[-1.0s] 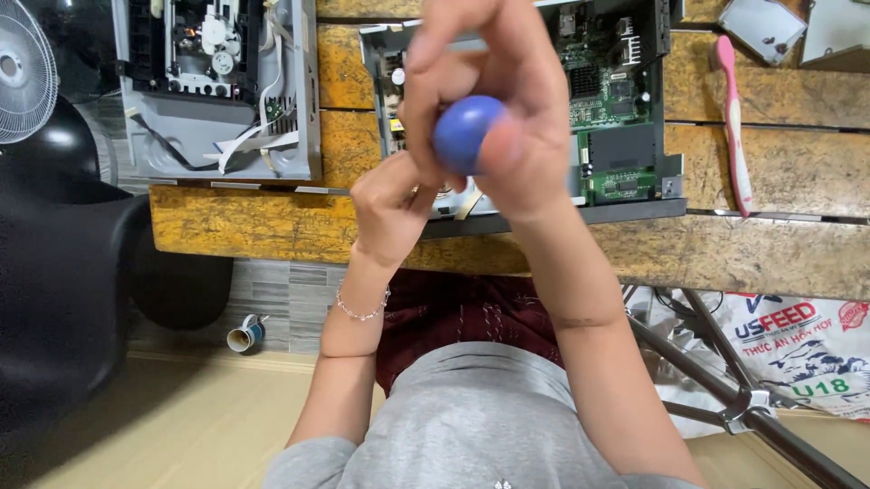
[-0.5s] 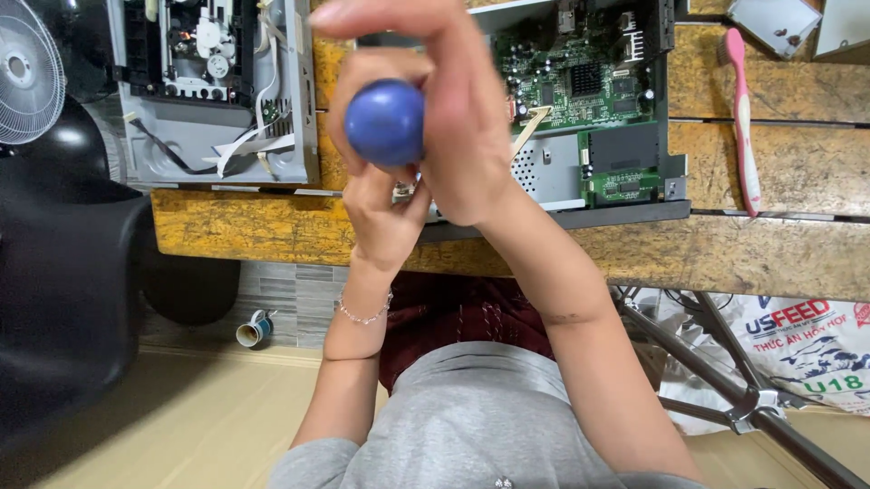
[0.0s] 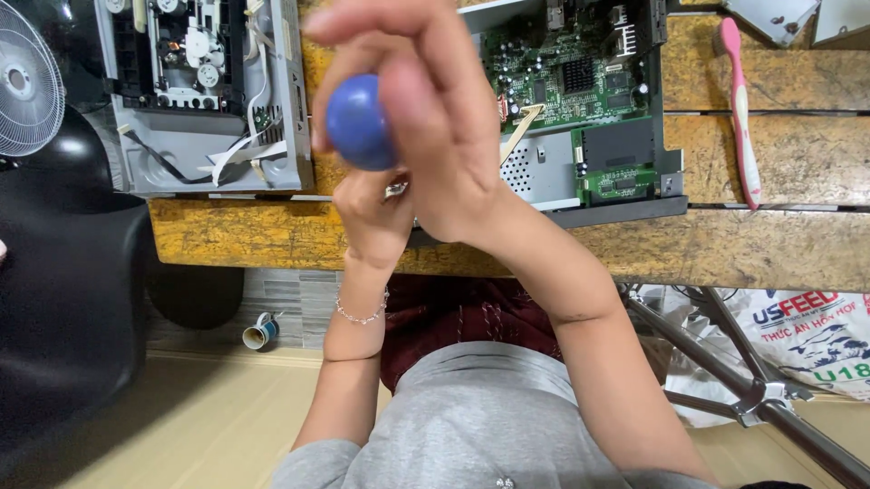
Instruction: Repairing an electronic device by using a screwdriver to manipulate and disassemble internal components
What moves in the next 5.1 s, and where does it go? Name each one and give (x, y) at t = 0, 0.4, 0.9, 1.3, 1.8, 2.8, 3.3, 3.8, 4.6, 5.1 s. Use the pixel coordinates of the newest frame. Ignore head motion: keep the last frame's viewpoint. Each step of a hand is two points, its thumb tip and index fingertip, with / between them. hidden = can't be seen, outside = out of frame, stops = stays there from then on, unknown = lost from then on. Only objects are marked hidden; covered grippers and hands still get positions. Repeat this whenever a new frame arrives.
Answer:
blue-handled screwdriver: (362, 125) (330, 103) (384, 135) (580, 136) (781, 94) (608, 152) (531, 203) (655, 351) (554, 389) (577, 407)
left hand: (412, 172)/(410, 171) (408, 166)/(382, 170) (397, 181)/(388, 185) (422, 190)/(411, 184) (405, 170)/(408, 176) (426, 168)/(425, 173) (418, 174)/(420, 180) (418, 168)/(422, 174) (416, 165)/(417, 172) (429, 167)/(429, 168)
right hand: (370, 111)/(317, 34) (320, 115)/(261, 41) (342, 177)/(329, 115) (678, 80)/(534, 99) outside/(677, 81) (661, 100)/(550, 134) (736, 211)/(665, 218) (632, 391)/(667, 390) (672, 383)/(684, 376) (757, 387)/(756, 376)

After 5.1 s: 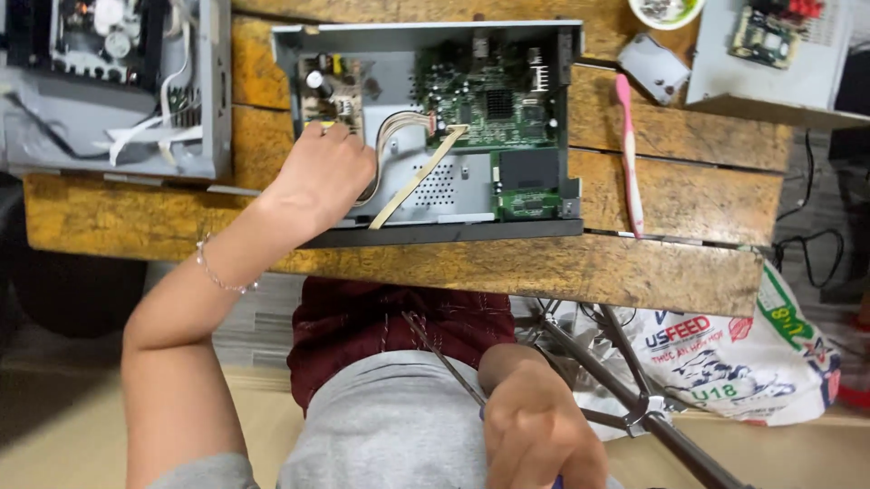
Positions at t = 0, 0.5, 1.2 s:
blue-handled screwdriver: (485, 409) (482, 401) (526, 360)
right hand: (634, 386)/(633, 377) outside (631, 441)/(626, 419)

